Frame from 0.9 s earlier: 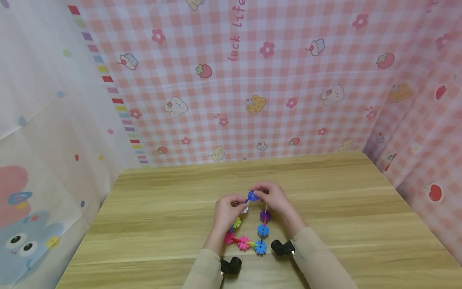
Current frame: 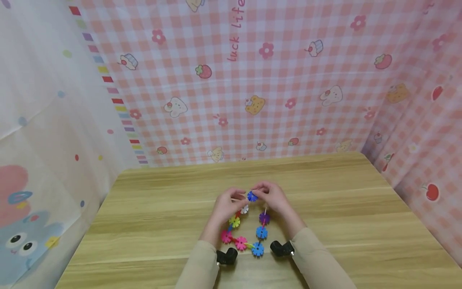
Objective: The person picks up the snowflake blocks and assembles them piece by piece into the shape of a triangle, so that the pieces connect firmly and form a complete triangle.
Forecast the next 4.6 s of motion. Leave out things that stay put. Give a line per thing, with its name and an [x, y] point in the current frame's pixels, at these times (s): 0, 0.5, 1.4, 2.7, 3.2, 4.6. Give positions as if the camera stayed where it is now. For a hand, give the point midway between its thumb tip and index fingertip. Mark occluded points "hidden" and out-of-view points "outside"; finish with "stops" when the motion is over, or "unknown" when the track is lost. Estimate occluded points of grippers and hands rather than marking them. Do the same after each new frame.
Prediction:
left hand: [245, 195] [247, 195] [246, 195] [248, 190] [248, 191] [233, 213]
right hand: [251, 189] [255, 189] [261, 211] [250, 199] stops

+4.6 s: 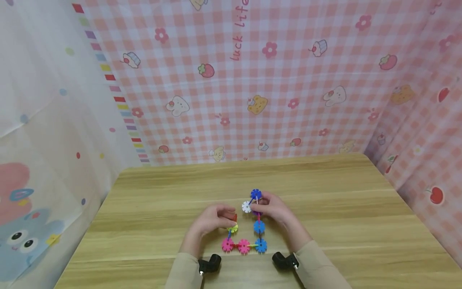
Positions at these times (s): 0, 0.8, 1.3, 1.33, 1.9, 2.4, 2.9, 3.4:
left hand: [234, 213] [240, 213] [242, 215] [242, 215] [244, 207] [244, 207] [243, 208] [240, 205]

